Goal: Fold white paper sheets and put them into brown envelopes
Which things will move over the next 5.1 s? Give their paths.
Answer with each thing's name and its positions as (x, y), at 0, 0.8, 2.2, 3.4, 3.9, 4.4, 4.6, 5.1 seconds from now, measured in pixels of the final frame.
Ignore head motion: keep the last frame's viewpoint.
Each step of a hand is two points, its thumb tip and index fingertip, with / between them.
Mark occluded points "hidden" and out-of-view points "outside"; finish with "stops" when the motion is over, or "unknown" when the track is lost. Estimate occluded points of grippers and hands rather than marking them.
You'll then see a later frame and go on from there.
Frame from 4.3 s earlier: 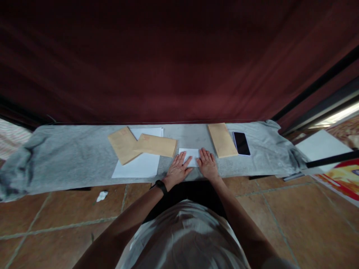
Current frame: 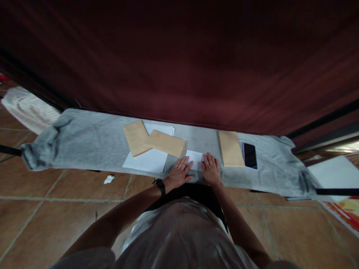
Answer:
left hand: (192, 177)/(193, 163) (201, 166)/(198, 154) (197, 165)/(199, 155) (191, 178)/(196, 168) stops
right hand: (202, 164)/(204, 155) (199, 168)/(198, 159) (199, 170)/(202, 161) (201, 171)/(206, 161) (195, 170)/(197, 161) (198, 160)/(201, 152) (202, 161)/(208, 153) (197, 175)/(198, 165)

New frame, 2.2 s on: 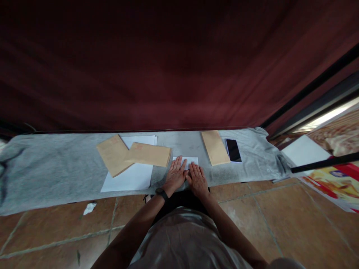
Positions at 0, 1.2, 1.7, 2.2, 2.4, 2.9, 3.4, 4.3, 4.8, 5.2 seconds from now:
left hand: (186, 171)/(186, 161) (181, 186)/(185, 174) stops
right hand: (188, 177)/(189, 166) (190, 177)/(194, 165) (184, 177)/(184, 167) (185, 166)/(187, 157) (190, 166)/(195, 156) (187, 182)/(187, 171) (188, 182)/(189, 171) (202, 165)/(200, 164) (201, 162)/(201, 153) (190, 172)/(191, 162)

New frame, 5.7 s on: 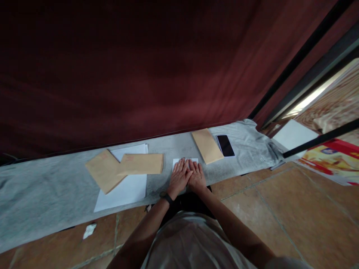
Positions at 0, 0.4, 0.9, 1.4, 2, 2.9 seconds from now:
brown envelope: (141, 164) (141, 164) (141, 164) (141, 165) (150, 169) (158, 194)
left hand: (190, 172)/(187, 161) (184, 174)/(178, 163) (170, 176)/(167, 167) (160, 171)/(162, 170) (167, 185)/(171, 184) (172, 202)/(173, 179)
right hand: (187, 175)/(186, 164) (187, 174)/(187, 164) (187, 174)/(190, 163) (188, 174)/(190, 164) (168, 175)/(168, 171) (180, 191)/(176, 185)

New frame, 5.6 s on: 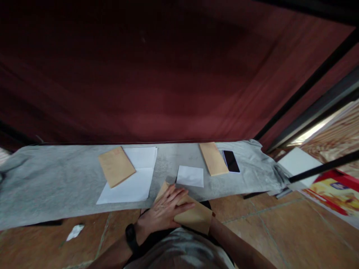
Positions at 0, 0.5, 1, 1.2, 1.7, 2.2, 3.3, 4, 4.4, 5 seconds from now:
folded white paper: (190, 176) (190, 176) (191, 175) (191, 176) (202, 174) (200, 170) (196, 176) (196, 177) (199, 178) (202, 175)
brown envelope: (183, 208) (176, 196) (162, 181) (162, 181) (161, 182) (162, 181) (173, 181) (176, 181) (177, 181) (181, 173)
left hand: (178, 222)/(191, 202) (173, 205)/(183, 185) (162, 192)/(165, 171) (162, 193)/(164, 171) (163, 195)/(163, 172) (162, 195)/(163, 173) (175, 193)/(175, 171) (178, 192)/(179, 171) (177, 192)/(180, 172) (178, 188)/(175, 169)

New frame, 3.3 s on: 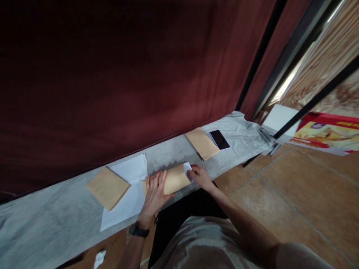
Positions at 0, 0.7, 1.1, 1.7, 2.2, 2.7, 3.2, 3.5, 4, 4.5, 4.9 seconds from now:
brown envelope: (168, 181) (171, 180) (172, 179) (173, 170) (170, 168) (171, 167) (173, 164) (174, 161) stops
left hand: (173, 191)/(165, 171) (176, 189)/(170, 170) (175, 189)/(170, 170) (174, 186)/(165, 169) (184, 181)/(181, 178) (181, 181)/(177, 181) (179, 180)/(176, 177) (176, 177)/(174, 172) (169, 171)/(167, 164) (183, 150)/(181, 144) (183, 152)/(182, 145)
right hand: (189, 171)/(186, 174) (188, 174)/(188, 174) (189, 174)/(188, 169) (188, 170)/(187, 170) (184, 172)/(184, 170) (186, 171)/(186, 172) (187, 172)/(188, 173) (191, 170)/(190, 168) (186, 176)/(182, 170) stops

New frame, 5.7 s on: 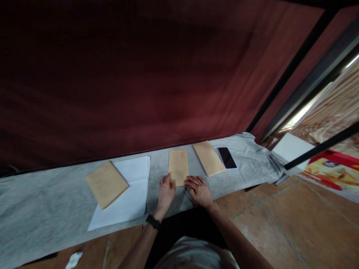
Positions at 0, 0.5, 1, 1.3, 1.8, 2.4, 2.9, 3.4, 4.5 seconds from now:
left hand: (172, 183)/(171, 175) (169, 189)/(167, 177) (182, 195)/(184, 185) (183, 197)/(187, 187) (184, 196)/(186, 187) (183, 196)/(186, 186) (184, 196)/(187, 187) (185, 175)/(185, 168) (176, 196)/(179, 187)
right hand: (190, 188)/(184, 184) (189, 186)/(184, 185) (183, 175)/(179, 173) (182, 165)/(180, 159) (181, 162)/(180, 154) (181, 164)/(180, 157) (189, 190)/(184, 181) (191, 196)/(186, 188) (191, 195)/(187, 187)

